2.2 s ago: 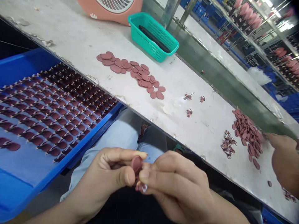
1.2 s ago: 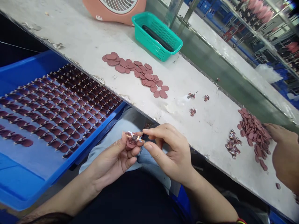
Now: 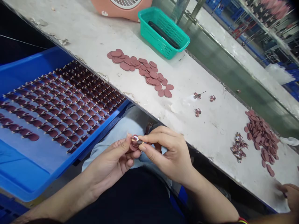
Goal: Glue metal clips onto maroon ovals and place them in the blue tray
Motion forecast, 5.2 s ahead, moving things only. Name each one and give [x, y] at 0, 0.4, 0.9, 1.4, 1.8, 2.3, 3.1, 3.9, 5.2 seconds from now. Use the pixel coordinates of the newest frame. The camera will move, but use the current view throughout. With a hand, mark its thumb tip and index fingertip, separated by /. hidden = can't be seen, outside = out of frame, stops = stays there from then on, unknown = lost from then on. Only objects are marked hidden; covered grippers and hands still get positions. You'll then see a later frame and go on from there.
maroon oval with metal clip: [135, 142] [138, 145] [139, 162] [140, 147] [141, 140] [140, 140] [134, 130] [45, 133] [37, 140]
left hand: [136, 136]/[137, 143] [139, 138]/[143, 142] [138, 153]/[146, 149] [139, 137]/[146, 140] [142, 137]/[145, 136] [137, 133]/[143, 136] [122, 125]/[134, 127] [53, 134]/[43, 133] [77, 112]/[79, 99]
right hand: [142, 146]/[137, 140] [145, 151]/[141, 146] unknown

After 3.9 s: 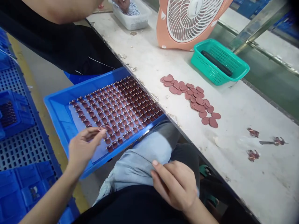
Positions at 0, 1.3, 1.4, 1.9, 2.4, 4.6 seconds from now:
maroon oval with metal clip: [106, 130] [95, 131] stops
maroon oval: [205, 121] [205, 121] [205, 121] [198, 140] [187, 171] [179, 167]
clear glue bottle with needle tip: [232, 142] [232, 142] [232, 142] [248, 169] [208, 166] outside
left hand: [111, 133]/[106, 130] [129, 120]/[135, 111] [168, 122]/[174, 113] [193, 146]/[205, 151] [200, 191]/[199, 168] [188, 173]/[188, 158]
right hand: [155, 170]/[153, 163] [247, 164]/outside [233, 152]/[260, 144] [240, 165]/[227, 158] [197, 163]/[193, 154] outside/[223, 187]

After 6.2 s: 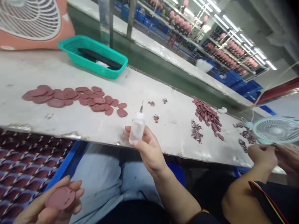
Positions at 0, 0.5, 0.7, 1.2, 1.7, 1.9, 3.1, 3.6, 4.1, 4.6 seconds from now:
maroon oval: hidden hidden hidden [91, 199] [90, 212] [91, 211] [91, 209] [85, 216] [82, 222] [83, 219]
small metal clip: [156, 118] [156, 118] [155, 117] [132, 163] [104, 194] [103, 196] [101, 201] [98, 222] outside [98, 223]
right hand: [132, 140]/[133, 125] [161, 121]/[154, 116] [156, 118]/[153, 118] [132, 169]/[124, 165] [103, 213]/[96, 206] [102, 218]/[96, 210] [99, 217]/[90, 215] outside outside outside

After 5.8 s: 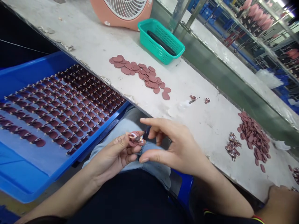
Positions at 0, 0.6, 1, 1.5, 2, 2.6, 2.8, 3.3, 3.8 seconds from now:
maroon oval: [134, 138] [129, 134] [130, 134] [130, 127] [115, 123] [40, 150] [45, 149] hidden hidden
small metal clip: [137, 139] [131, 133] [131, 133] [130, 130] [107, 123] hidden hidden hidden hidden
clear glue bottle with needle tip: [180, 107] [180, 107] [180, 107] [180, 107] [180, 107] [180, 107] [180, 107] [180, 107] [188, 118]
left hand: [134, 135]/[139, 135] [129, 133]/[130, 134] [130, 135]/[132, 134] [121, 126]/[130, 130] [112, 122]/[111, 126] [43, 145]/[43, 149] [50, 144]/[46, 150] [87, 118]/[88, 108] [156, 120]/[164, 107]
right hand: [138, 159]/[139, 126] [135, 137]/[130, 130] [134, 136]/[130, 133] [132, 134]/[131, 129] [113, 134]/[111, 130] [129, 146]/[125, 143] [132, 145]/[128, 143] [171, 121]/[186, 112] [179, 119]/[182, 114]

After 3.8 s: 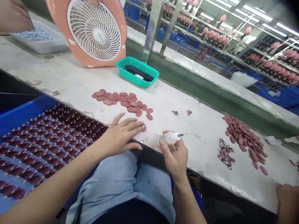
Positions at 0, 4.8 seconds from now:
maroon oval: [143, 128] [104, 167]
clear glue bottle with needle tip: [169, 138] [160, 133]
left hand: [142, 144]/[148, 130] [107, 163]/[108, 156]
right hand: [162, 140]/[165, 133] [163, 138]/[160, 125]

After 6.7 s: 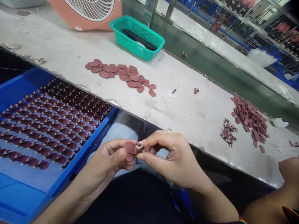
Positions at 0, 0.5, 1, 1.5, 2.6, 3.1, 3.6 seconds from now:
maroon oval: [129, 151] [129, 148] [128, 147] [129, 145] [130, 150] [129, 143] [127, 144]
small metal clip: [137, 148] [135, 148] [134, 148] [134, 149] [134, 156] [135, 148] [132, 148]
right hand: [138, 157]/[138, 152] [138, 155]/[136, 152] [137, 153]/[133, 152] [139, 152]/[134, 151] [139, 158]/[135, 155] [137, 150]/[134, 146] [136, 151]/[132, 148]

